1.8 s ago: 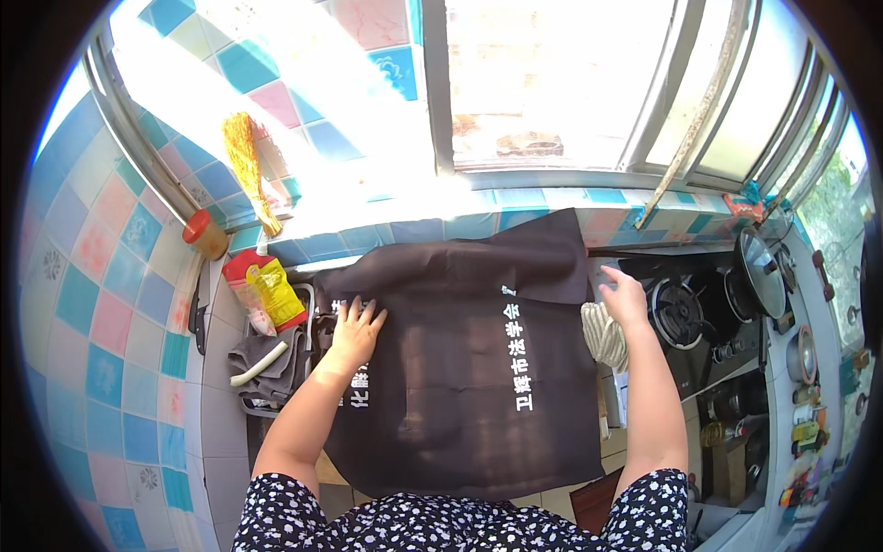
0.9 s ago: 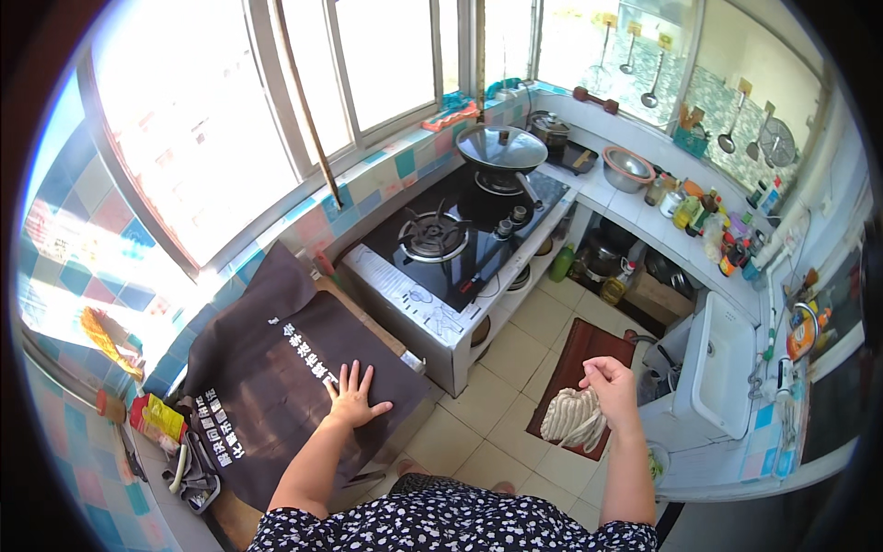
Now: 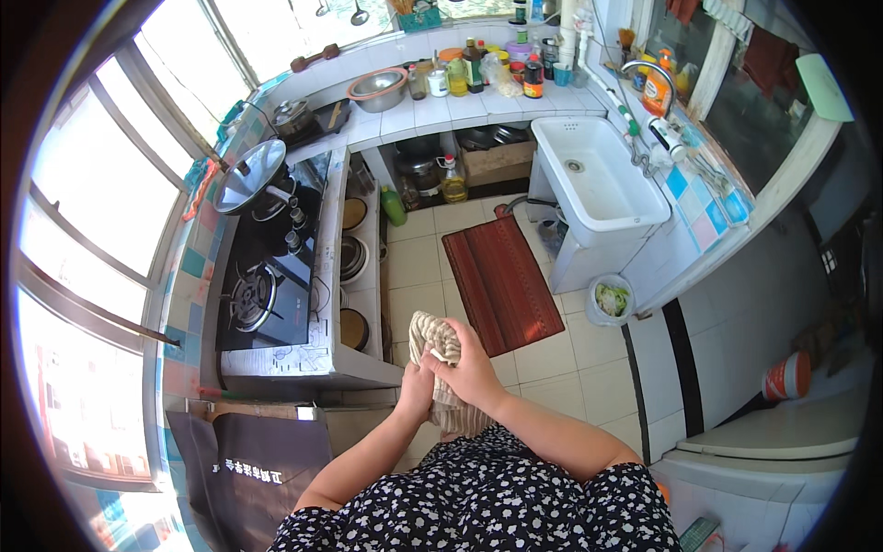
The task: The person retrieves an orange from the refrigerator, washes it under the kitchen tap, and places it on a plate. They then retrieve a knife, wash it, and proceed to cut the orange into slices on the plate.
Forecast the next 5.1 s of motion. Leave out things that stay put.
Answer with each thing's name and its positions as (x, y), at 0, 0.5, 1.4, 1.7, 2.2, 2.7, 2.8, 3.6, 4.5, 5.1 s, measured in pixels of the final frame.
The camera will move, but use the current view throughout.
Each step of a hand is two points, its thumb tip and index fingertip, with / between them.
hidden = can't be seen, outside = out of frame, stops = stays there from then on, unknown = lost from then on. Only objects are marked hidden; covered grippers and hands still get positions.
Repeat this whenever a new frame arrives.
beige striped cloth: (444, 370) (474, 372) (741, 364) (778, 336) (802, 293) (824, 259) (825, 255) (814, 197) (787, 121) (783, 111)
left hand: (432, 347)/(445, 346) (438, 367)/(474, 375) (756, 339)/(763, 355) (781, 319)/(776, 291) (807, 252)/(809, 265) (834, 246)/(833, 253) (831, 233)/(830, 238) (813, 188)/(808, 185) (768, 80)/(767, 75) (735, 23)/(728, 17)
right hand: (428, 356)/(446, 321) (494, 357)/(499, 345) (762, 367)/(771, 356) (812, 329)/(804, 325) (827, 300)/(825, 295) (831, 269)/(833, 264) (832, 262)/(834, 255) (824, 190)/(823, 190) (790, 105)/(788, 102) (789, 99)/(788, 97)

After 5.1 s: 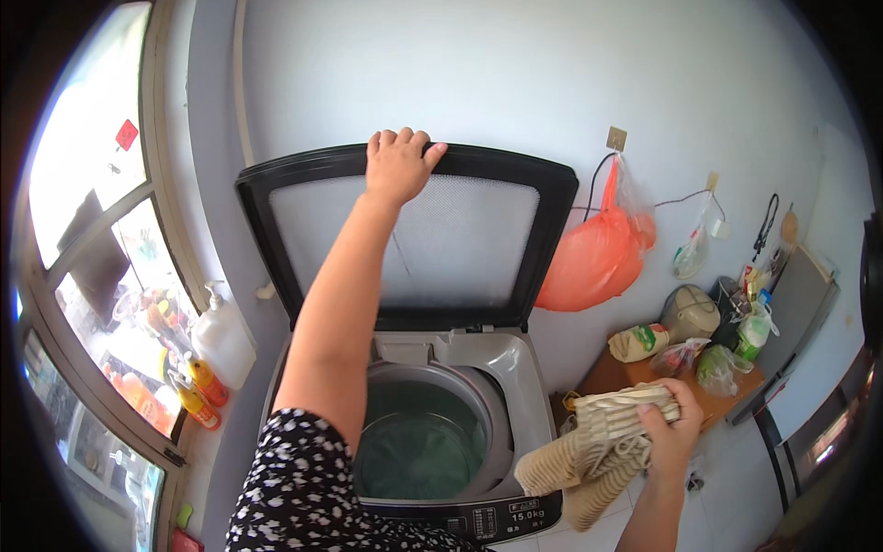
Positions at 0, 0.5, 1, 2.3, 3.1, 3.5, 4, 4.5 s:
beige striped cloth: (600, 446) (654, 445) (654, 462) (683, 396) stops
washing machine lid: (407, 237) (410, 405) (406, 414) (417, 413) stops
cream towel with duck print: (639, 342) (639, 342) (639, 342) (639, 342) (654, 325) (648, 376) (648, 393) outside
left hand: (438, 148)/(422, 141) (421, 499)/(426, 485) (435, 521)/(429, 508) (656, 400)/(652, 400) (663, 340)/(661, 324) (664, 406)/(662, 385) (658, 440)/(642, 425) outside
right hand: (642, 407)/(653, 386) (682, 410)/(686, 397) (669, 435)/(670, 421) (689, 398)/(689, 383) (690, 368)/(674, 372) (666, 373)/(646, 375) (679, 413)/(655, 398) (618, 546)/(592, 543)

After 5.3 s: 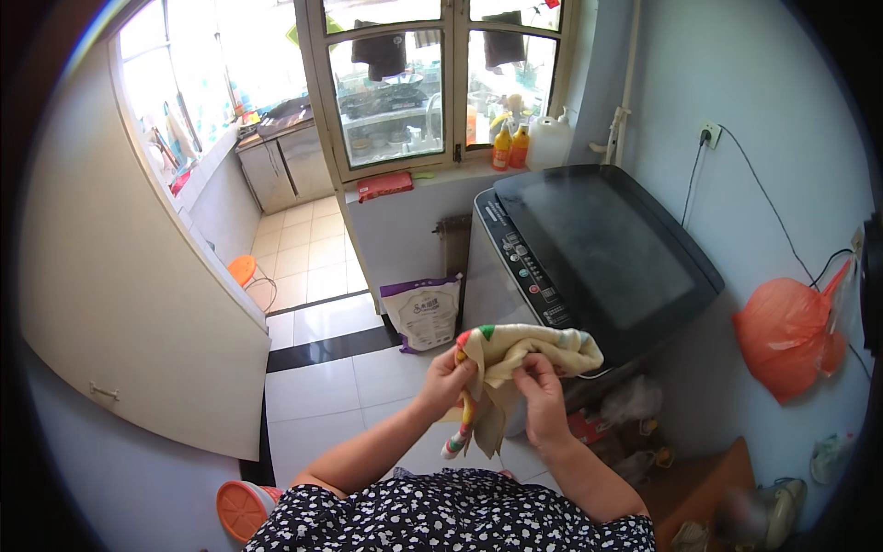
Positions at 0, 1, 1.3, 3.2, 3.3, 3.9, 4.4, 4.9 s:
cream towel with duck print: (510, 370) (596, 195) (590, 235) (593, 166) (597, 151) (607, 251) (586, 253) (581, 257)
left hand: (473, 361)/(483, 348) (515, 81)/(517, 88) (575, 116)/(571, 110) (459, 45)/(458, 44) (454, 35)/(451, 34) (563, 109)/(560, 107) (493, 196)/(496, 190) (490, 224)/(493, 218)
right hand: (520, 365)/(519, 362) (756, 215)/(752, 212) (747, 278)/(752, 280) (852, 288)/(856, 294) (853, 301)/(858, 308) (772, 342)/(774, 350) (616, 396)/(630, 398) (585, 387)/(616, 380)

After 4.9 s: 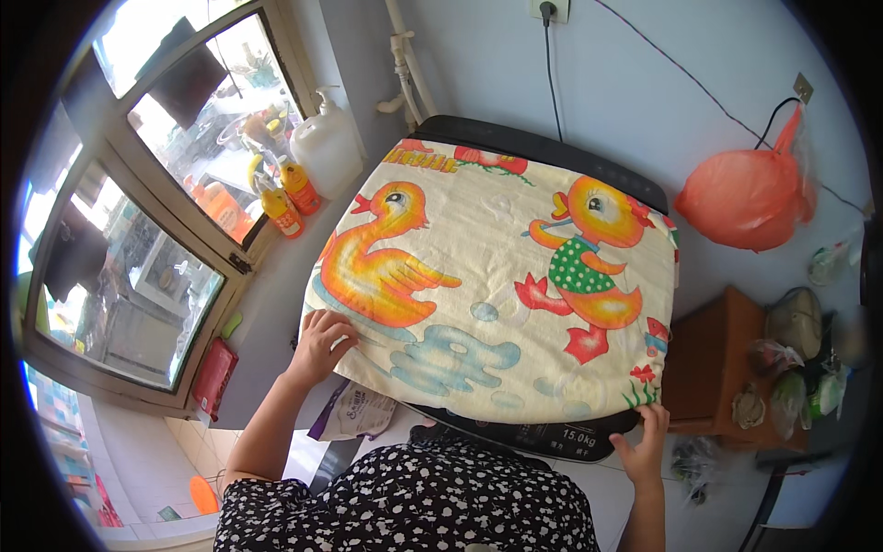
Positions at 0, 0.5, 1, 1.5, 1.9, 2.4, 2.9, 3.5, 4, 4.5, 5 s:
cream towel with duck print: (490, 283) (489, 268) (490, 266) (503, 263) (509, 277) (495, 276) (531, 221) (501, 266) (495, 252) (485, 304) (497, 281)
left hand: (355, 345)/(353, 336) (368, 348)/(374, 339) (331, 264)/(345, 264) (423, 329)/(432, 312) (370, 274)/(368, 249) (294, 229)/(301, 236) (441, 87)/(429, 72) (339, 334)/(345, 296) (339, 325)/(339, 314) (320, 382)/(323, 378) (412, 376)/(416, 370)
right hand: (611, 435)/(639, 410) (652, 376)/(658, 368) (723, 355)/(718, 359) (706, 306)/(702, 308) (715, 337)/(719, 314) (728, 349)/(719, 321) (693, 167)/(709, 163) (604, 429)/(619, 403) (632, 398)/(637, 382) (561, 485)/(562, 464) (548, 422)/(553, 419)

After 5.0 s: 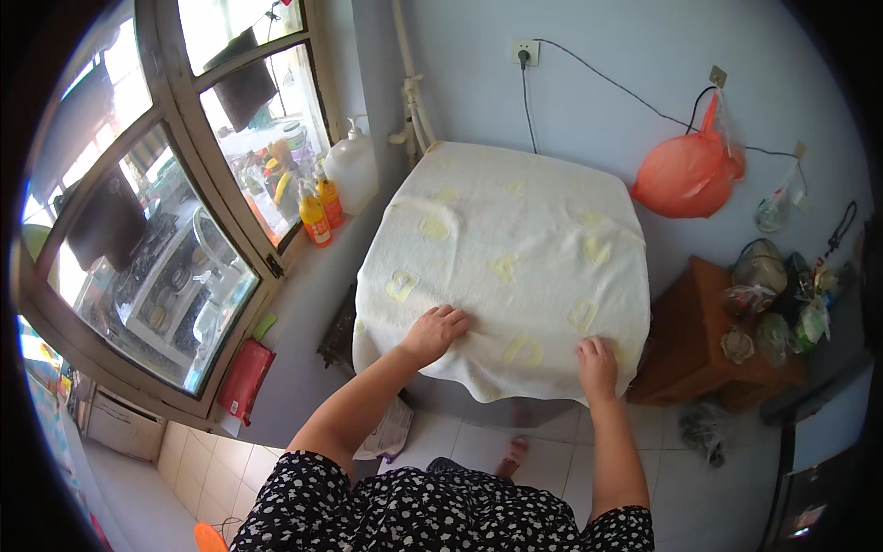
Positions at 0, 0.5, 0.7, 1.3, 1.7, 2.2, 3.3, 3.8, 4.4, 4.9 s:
cream towel with duck print: (504, 269) (506, 269) (650, 213) stops
clear plastic bag with red contents: (746, 299) (746, 299) (746, 299) (746, 299) (746, 299) (746, 299) (745, 301) (727, 277) (724, 263) (725, 262)
left hand: (460, 336)/(462, 329) (436, 361)/(437, 355) (451, 315)/(453, 290) (439, 285)/(433, 260) (507, 337)/(506, 304) (686, 421)/(685, 419) (745, 304)/(744, 294) (724, 269)/(724, 266) (723, 257)/(722, 253) (714, 258)/(710, 239)
right hand: (578, 354)/(582, 349) (569, 405)/(575, 392) (590, 343)/(602, 322) (581, 331)/(593, 307) (576, 352)/(592, 322) (691, 432)/(698, 417) (728, 364)/(739, 345) (723, 367)/(729, 344) stops

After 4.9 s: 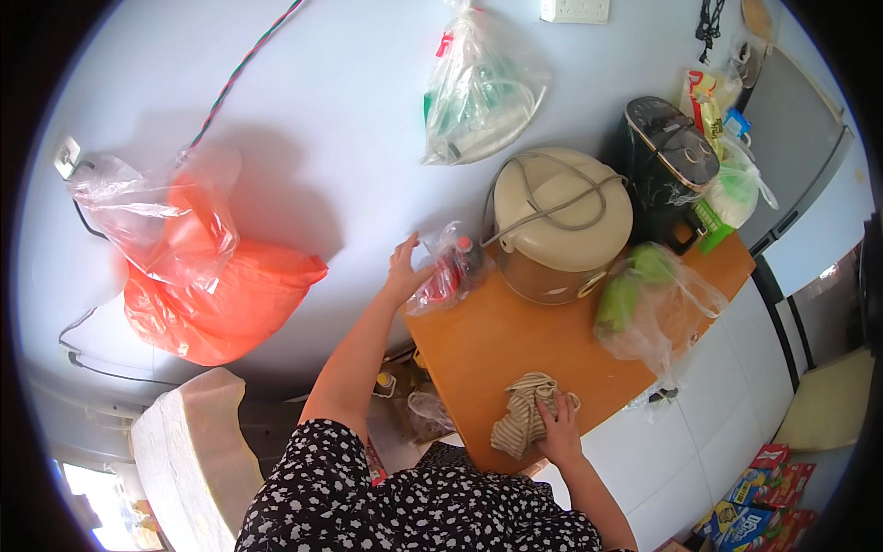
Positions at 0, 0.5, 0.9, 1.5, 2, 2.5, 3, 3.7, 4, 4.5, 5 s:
beige striped cloth: (528, 413) (528, 411) (539, 408) (630, 475) (729, 532) (767, 499) (820, 407) (836, 303) (830, 270) (810, 247) (814, 281)
left hand: (433, 268)/(412, 235) (438, 319)/(423, 290) (523, 365)/(555, 380) (609, 440)/(621, 449) (729, 504)/(733, 505) (762, 473)/(761, 485) (810, 388)/(810, 401) (823, 287)/(826, 295) (816, 256)/(820, 261) (798, 234)/(801, 231) (805, 281)/(804, 269)
right hand: (538, 443)/(540, 402) (544, 433)/(550, 403) (537, 430)/(546, 401) (651, 457)/(649, 452) (730, 545)/(718, 522) (751, 516)/(757, 505) (826, 401)/(822, 402) (831, 310)/(833, 300) (829, 261)/(826, 257) (800, 233)/(799, 223) (778, 228)/(774, 225)

